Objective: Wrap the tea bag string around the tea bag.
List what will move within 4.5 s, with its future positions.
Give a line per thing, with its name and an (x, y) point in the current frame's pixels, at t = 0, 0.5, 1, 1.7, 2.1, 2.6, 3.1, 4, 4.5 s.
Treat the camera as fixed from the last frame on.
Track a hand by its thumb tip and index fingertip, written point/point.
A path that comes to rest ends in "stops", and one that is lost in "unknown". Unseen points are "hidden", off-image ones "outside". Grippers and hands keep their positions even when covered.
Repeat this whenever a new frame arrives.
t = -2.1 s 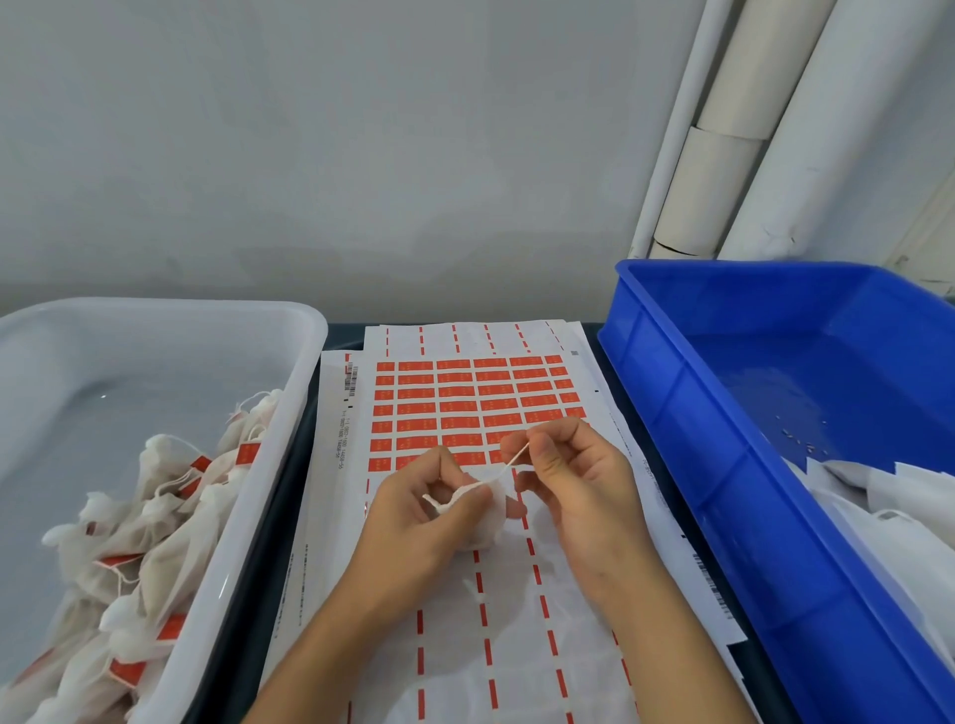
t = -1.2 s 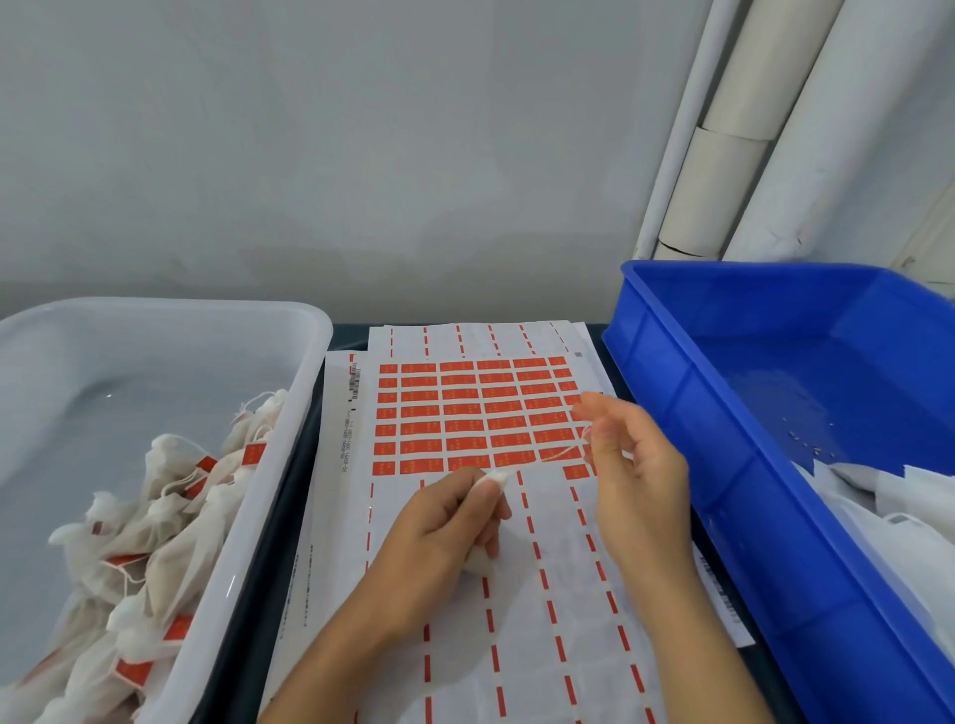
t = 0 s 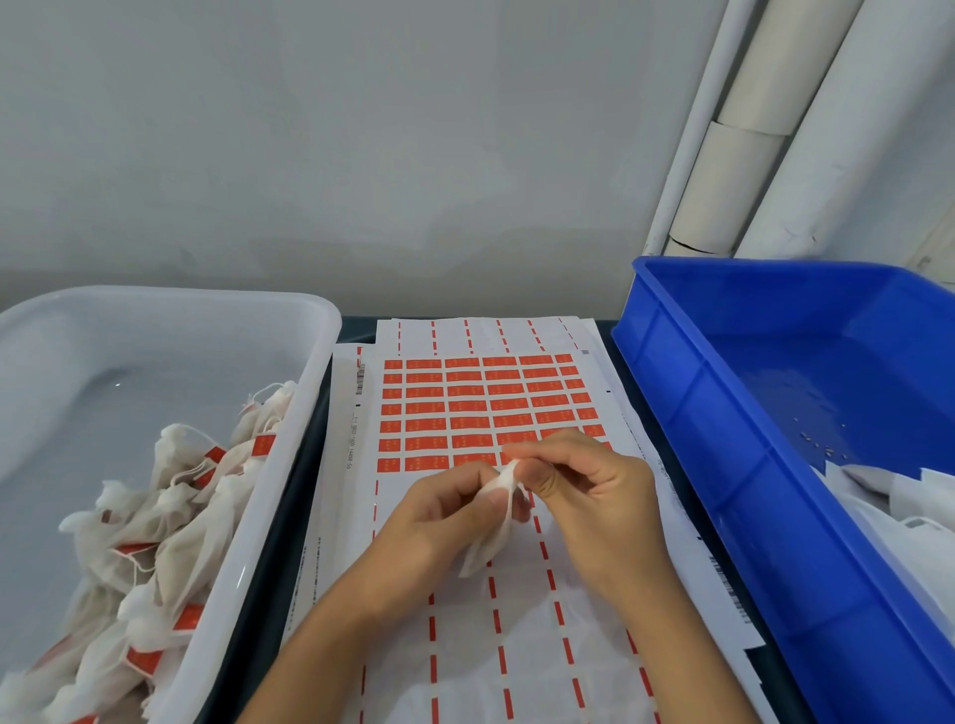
white tea bag with string: (489, 519) (467, 472) (483, 502) (484, 491) (499, 500) (480, 482) (465, 482) (478, 493) (473, 483)
left hand: (508, 478)/(529, 505) (475, 437)/(497, 428) (514, 486)/(524, 486) (509, 482)/(511, 488) (509, 491)/(514, 504) (498, 467)/(505, 463) (488, 468)/(493, 478) (496, 458)/(522, 474) (487, 458)/(512, 476)
right hand: (520, 459)/(511, 446) (495, 470)/(488, 467) (499, 467)/(498, 465) (517, 452)/(508, 460) (519, 456)/(506, 464) (504, 465)/(492, 474) (494, 467)/(492, 447) (505, 486)/(502, 462) (500, 486)/(503, 456)

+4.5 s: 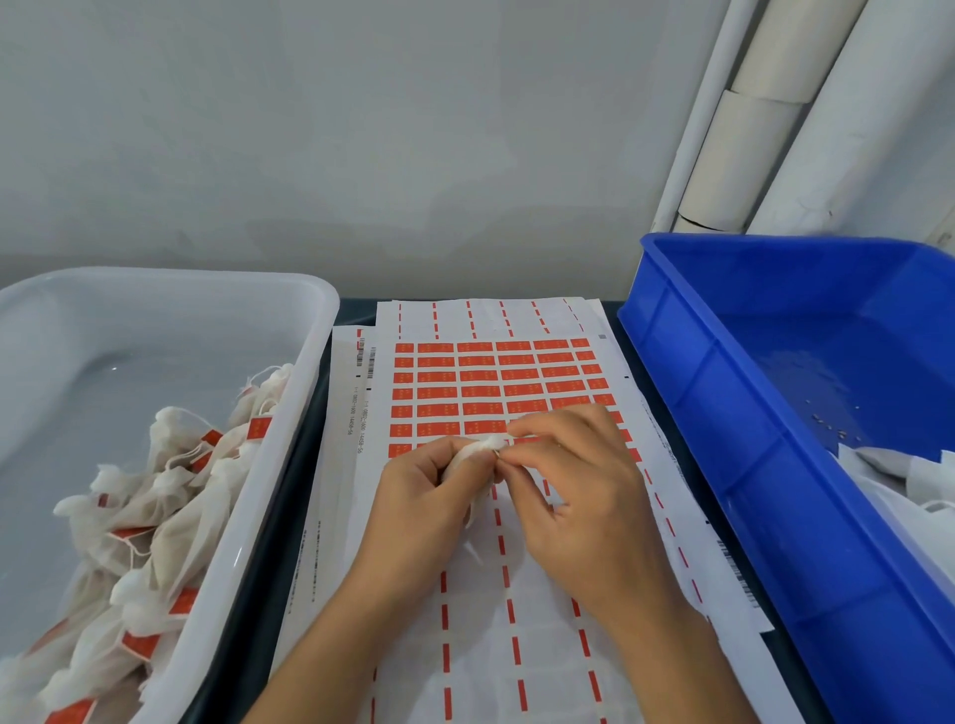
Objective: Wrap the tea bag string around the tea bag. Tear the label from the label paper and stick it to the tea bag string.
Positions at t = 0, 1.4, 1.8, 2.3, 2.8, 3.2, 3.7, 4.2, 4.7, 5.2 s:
white tea bag with string: (475, 466) (495, 479) (475, 475) (479, 475) (479, 478) (477, 480) (497, 498) (486, 521) (470, 515) (476, 521)
left hand: (489, 440)/(515, 458) (502, 453)/(521, 469) (507, 459)/(523, 464) (518, 454)/(526, 461) (515, 460)/(525, 464) (511, 462)/(522, 476) (515, 455)/(528, 485) (497, 454)/(506, 479) (467, 437)/(484, 456) (481, 445)/(492, 465)
right hand: (502, 468)/(506, 438) (536, 434)/(537, 438) (555, 429)/(557, 425) (533, 457)/(517, 396) (531, 443)/(523, 435) (526, 459)/(531, 458) (551, 443)/(561, 440) (573, 416)/(574, 420) (555, 453)/(616, 441) (569, 448)/(607, 447)

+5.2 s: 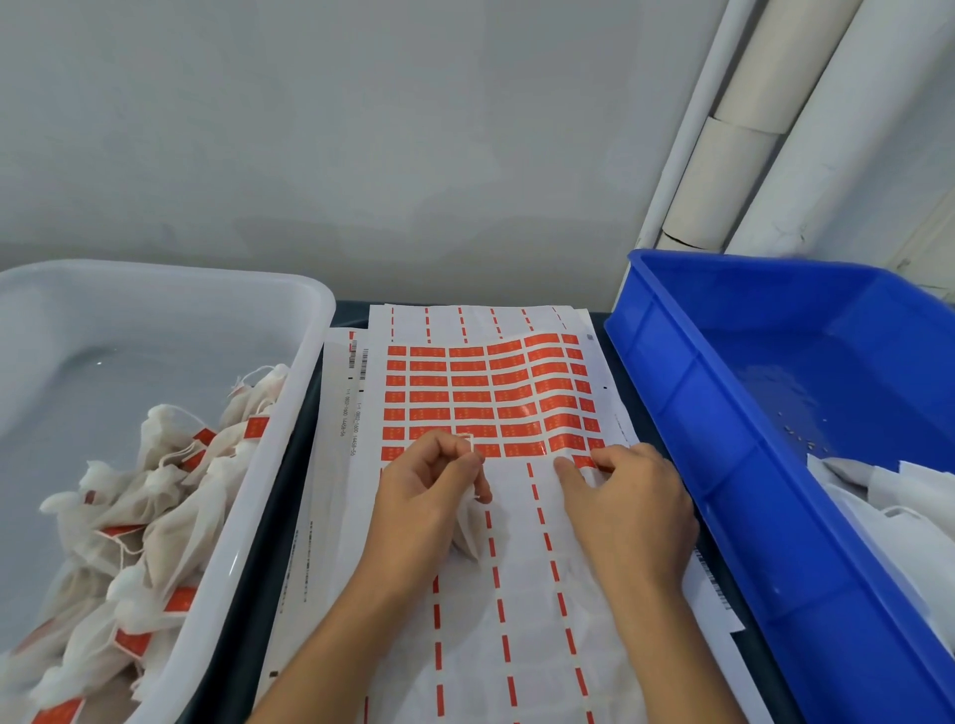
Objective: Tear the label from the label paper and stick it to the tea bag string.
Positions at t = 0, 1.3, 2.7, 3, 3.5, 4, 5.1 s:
white tea bag with string: (469, 522) (469, 526) (469, 526) (469, 526) (470, 527) (467, 526) (488, 513)
left hand: (474, 448)/(485, 468) (470, 449)/(482, 469) (470, 449)/(482, 469) (470, 448)/(482, 469) (470, 449)/(482, 469) (467, 449)/(480, 469) (513, 479)/(515, 493)
right hand: (558, 453)/(593, 453) (581, 448)/(594, 464) (563, 457)/(585, 455) (566, 453)/(585, 457) (574, 451)/(591, 465) (574, 469)/(593, 458) (564, 444)/(603, 440)

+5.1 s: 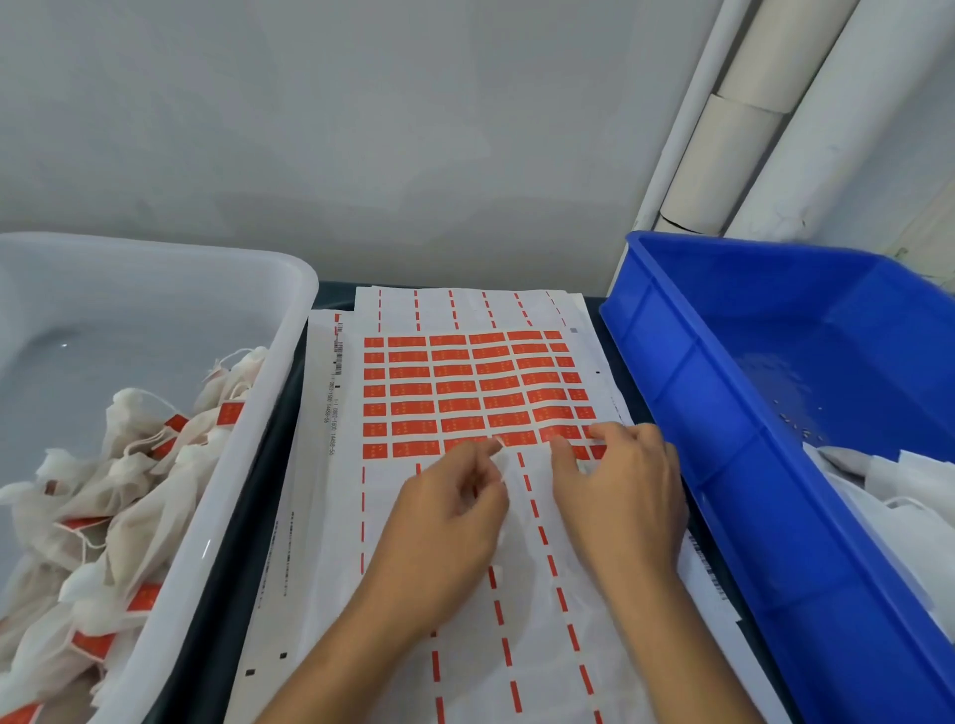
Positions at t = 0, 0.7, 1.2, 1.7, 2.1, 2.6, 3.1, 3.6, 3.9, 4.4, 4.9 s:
white tea bag with string: (477, 505) (482, 505) (481, 505) (479, 505) (479, 505) (479, 504) (477, 505) (473, 504) (477, 517) (482, 538) hidden
small red label: (588, 452) (579, 454) (578, 447) (579, 451) (579, 449) (581, 447) (596, 448) (613, 429) (652, 402) (561, 424) (564, 402)
left hand: (504, 469)/(506, 484) (506, 478)/(513, 492) (507, 478)/(511, 492) (505, 481)/(507, 496) (506, 480)/(508, 495) (505, 481)/(506, 496) (505, 478)/(507, 496) (506, 470)/(512, 481) (492, 458)/(503, 471) (498, 450)/(506, 461) (500, 454)/(513, 465)
right hand: (557, 432)/(597, 429) (550, 435)/(587, 435) (557, 437)/(581, 441) (582, 438)/(592, 452) (566, 444)/(586, 448) (571, 444)/(585, 445) (580, 438)/(592, 445) (630, 417)/(634, 438) (683, 391)/(676, 410) (578, 419)/(568, 418) (556, 438)/(549, 405)

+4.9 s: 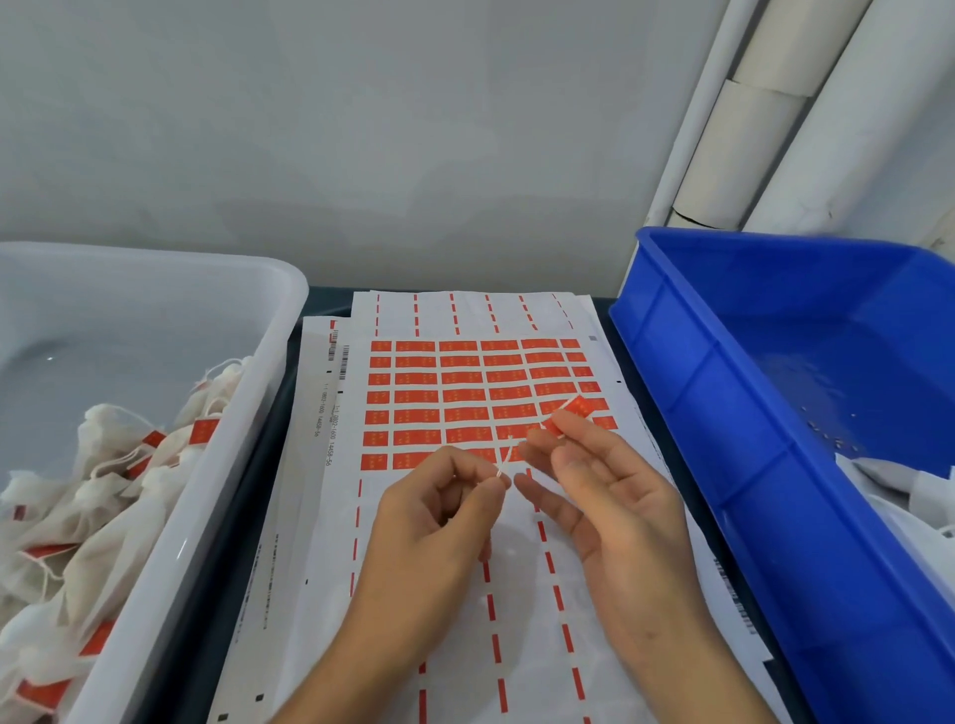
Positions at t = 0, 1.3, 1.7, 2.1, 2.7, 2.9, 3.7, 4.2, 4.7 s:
small red label: (567, 415) (569, 448) (534, 480) (532, 479) (525, 480) (520, 486) (513, 490) (514, 485) (525, 484)
left hand: (498, 472)/(511, 486) (497, 467)/(515, 478) (497, 469)/(524, 477) (503, 470)/(533, 472) (504, 478)/(533, 493) (508, 478)/(529, 497) (501, 475)/(518, 499) (505, 477)/(524, 484) (526, 495)/(524, 491)
right hand: (559, 456)/(551, 418) (566, 456)/(570, 411) (541, 472)/(516, 466) (535, 475)/(515, 464) (532, 480)/(521, 467) (528, 482)/(514, 468) (532, 479)/(506, 476) (532, 477)/(512, 479) (538, 473)/(524, 476)

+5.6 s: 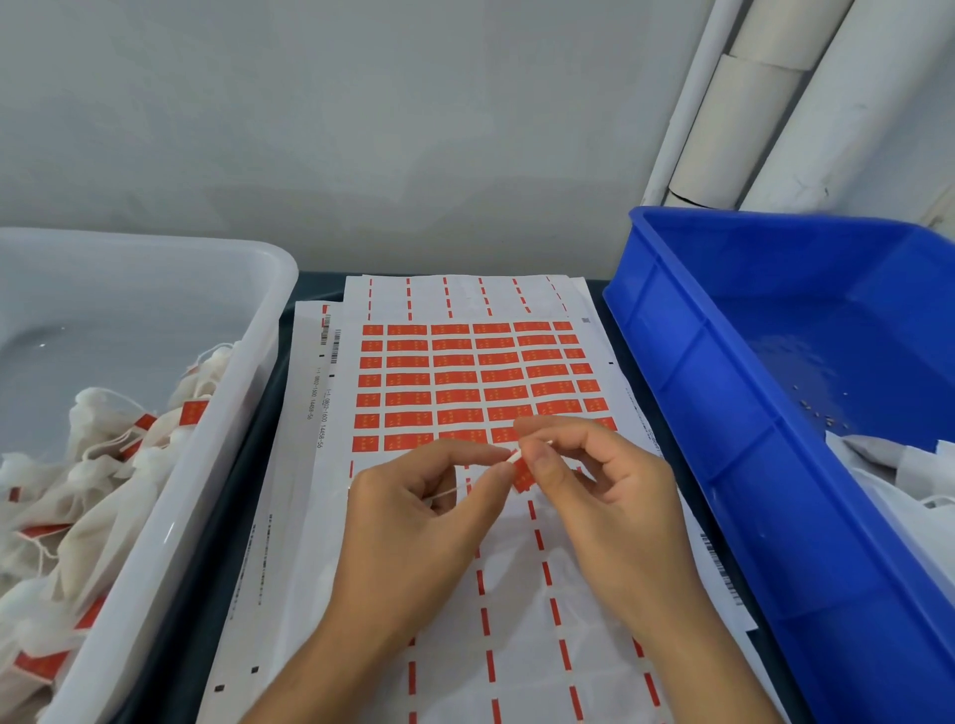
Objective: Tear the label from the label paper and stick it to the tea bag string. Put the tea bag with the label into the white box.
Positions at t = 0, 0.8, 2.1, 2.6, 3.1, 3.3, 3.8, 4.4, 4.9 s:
white tea bag with string: hidden hidden hidden hidden hidden hidden hidden (470, 536) (395, 417)
small red label: (521, 467) (516, 477) (504, 473) (517, 485) (518, 489) (514, 487) (515, 479) (520, 450) (407, 347)
left hand: (514, 463)/(514, 444) (493, 460)/(507, 468) (482, 452)/(498, 474) (509, 458)/(511, 475) (501, 469)/(509, 475) (501, 469)/(507, 464) (499, 463)/(500, 468) (514, 497)/(492, 481) (368, 345)/(372, 372)
right hand: (534, 448)/(526, 427) (536, 450)/(521, 444) (512, 481)/(508, 447) (520, 463)/(506, 471) (513, 472)/(505, 481) (512, 469)/(506, 477) (515, 461)/(507, 464) (527, 440)/(526, 434) (388, 337)/(390, 322)

